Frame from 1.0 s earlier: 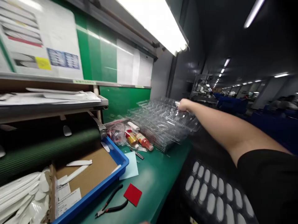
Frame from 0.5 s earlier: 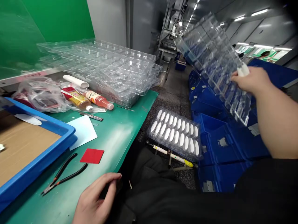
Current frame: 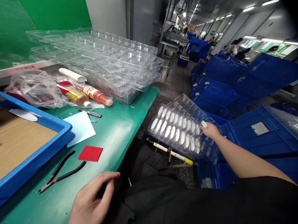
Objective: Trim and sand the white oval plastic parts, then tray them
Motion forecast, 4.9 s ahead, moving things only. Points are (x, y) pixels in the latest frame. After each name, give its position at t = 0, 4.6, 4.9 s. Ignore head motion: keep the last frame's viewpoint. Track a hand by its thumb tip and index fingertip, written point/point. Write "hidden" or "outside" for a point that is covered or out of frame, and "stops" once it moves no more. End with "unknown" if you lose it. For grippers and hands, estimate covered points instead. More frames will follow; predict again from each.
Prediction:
clear plastic blister tray: (189, 128) (146, 137) (146, 137)
left hand: (113, 183)/(117, 177) outside outside

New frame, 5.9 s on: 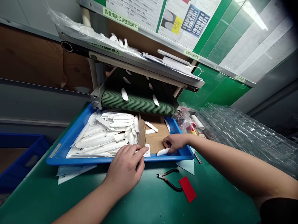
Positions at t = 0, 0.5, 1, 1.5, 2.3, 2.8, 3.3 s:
red sanding pad: (188, 189) (188, 189) (188, 189) (189, 188) (205, 161) (175, 177) (186, 168)
white oval plastic part: (163, 151) (160, 134) (159, 139) stops
bunch of white oval plastic parts: hidden hidden hidden hidden (143, 143) (158, 175) (171, 186)
left hand: (142, 156)/(149, 148) (141, 158)/(149, 150) (120, 139)/(125, 133) (127, 123)/(125, 120) (146, 140)/(143, 135) (164, 179)/(165, 187) (169, 188)/(173, 183)
right hand: (171, 156)/(169, 150) (161, 132)/(165, 130) (162, 177)/(160, 176) (189, 193)/(184, 176) (205, 156)/(190, 142) (170, 165)/(156, 162) (179, 162)/(169, 156)

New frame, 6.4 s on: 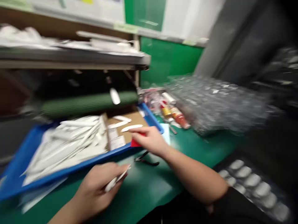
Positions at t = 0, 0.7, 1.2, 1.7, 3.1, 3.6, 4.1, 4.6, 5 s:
red sanding pad: (137, 139) (137, 161) (139, 147) (133, 154) (132, 153) (133, 150) (134, 153) (135, 154) (139, 148)
bunch of white oval plastic parts: (116, 180) (123, 179) (118, 172) (82, 150) (110, 162) (115, 167) (118, 176) (121, 177) (114, 173)
left hand: (119, 175)/(127, 172) (118, 173)/(130, 168) (113, 169)/(123, 162) (91, 151)/(85, 153) (116, 168)/(107, 173) (125, 164)/(124, 161) (125, 172)/(132, 168) (123, 174)/(128, 166) (114, 167)/(120, 161)
right hand: (126, 137)/(122, 136) (130, 153)/(125, 148) (133, 147)/(128, 142) (128, 153)/(122, 151) (124, 152)/(122, 153) (126, 148)/(122, 147) (128, 148)/(123, 148) (130, 151)/(125, 147) (133, 146)/(127, 143)

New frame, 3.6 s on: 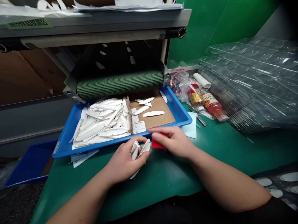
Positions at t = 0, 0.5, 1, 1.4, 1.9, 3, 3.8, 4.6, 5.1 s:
red sanding pad: (159, 140) (159, 143) (160, 143) (165, 137) (157, 146) (162, 143) (162, 139) (161, 141) (157, 146)
bunch of white oval plastic parts: (139, 152) (143, 164) (145, 164) (138, 158) (108, 129) (140, 155) (146, 168) (95, 130) (101, 124)
left hand: (149, 152)/(147, 148) (150, 161)/(157, 159) (147, 161)/(153, 155) (138, 153)/(145, 148) (113, 130)/(110, 131) (149, 158)/(147, 164) (146, 163)/(155, 161) (111, 130)/(109, 128) (107, 128)/(101, 129)
right hand: (152, 136)/(147, 134) (153, 137)/(147, 135) (155, 140)/(149, 134) (158, 135)/(151, 130) (151, 146)/(144, 143) (154, 139)/(147, 134) (154, 142)/(147, 137) (155, 137)/(149, 132) (150, 146)/(143, 142)

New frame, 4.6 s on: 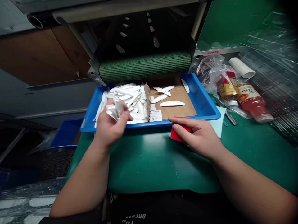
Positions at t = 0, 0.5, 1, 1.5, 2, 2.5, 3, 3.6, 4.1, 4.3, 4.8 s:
red sanding pad: (180, 133) (174, 137) (198, 118) (186, 110) (184, 118) (187, 118) outside (242, 122) stops
bunch of white oval plastic parts: (115, 111) (119, 107) (102, 102) (118, 113) (139, 128) (149, 134) (149, 135) (151, 136) (152, 134) stops
left hand: (130, 113)/(128, 111) (124, 112)/(119, 112) (113, 104)/(110, 104) unknown
right hand: (175, 126)/(168, 120) (168, 135)/(160, 130) (196, 112)/(175, 110) (189, 110)/(170, 108) (185, 113)/(164, 116) (189, 110)/(167, 107) outside/(291, 85) (237, 90)/(235, 90) (198, 76)/(200, 77) (198, 77)/(202, 77) (200, 79)/(205, 76)

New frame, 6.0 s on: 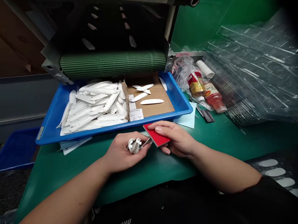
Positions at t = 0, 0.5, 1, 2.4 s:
red sanding pad: (157, 134) (164, 127) (164, 132) (155, 143)
bunch of white oval plastic parts: (136, 146) (142, 160) (147, 163) (105, 113)
left hand: (148, 146)/(151, 145) (153, 155)/(158, 155) (151, 154)/(155, 155) (111, 115)/(105, 118)
right hand: (155, 130)/(149, 129) (159, 124)/(150, 122) (158, 130)/(152, 128) (150, 143)/(143, 142)

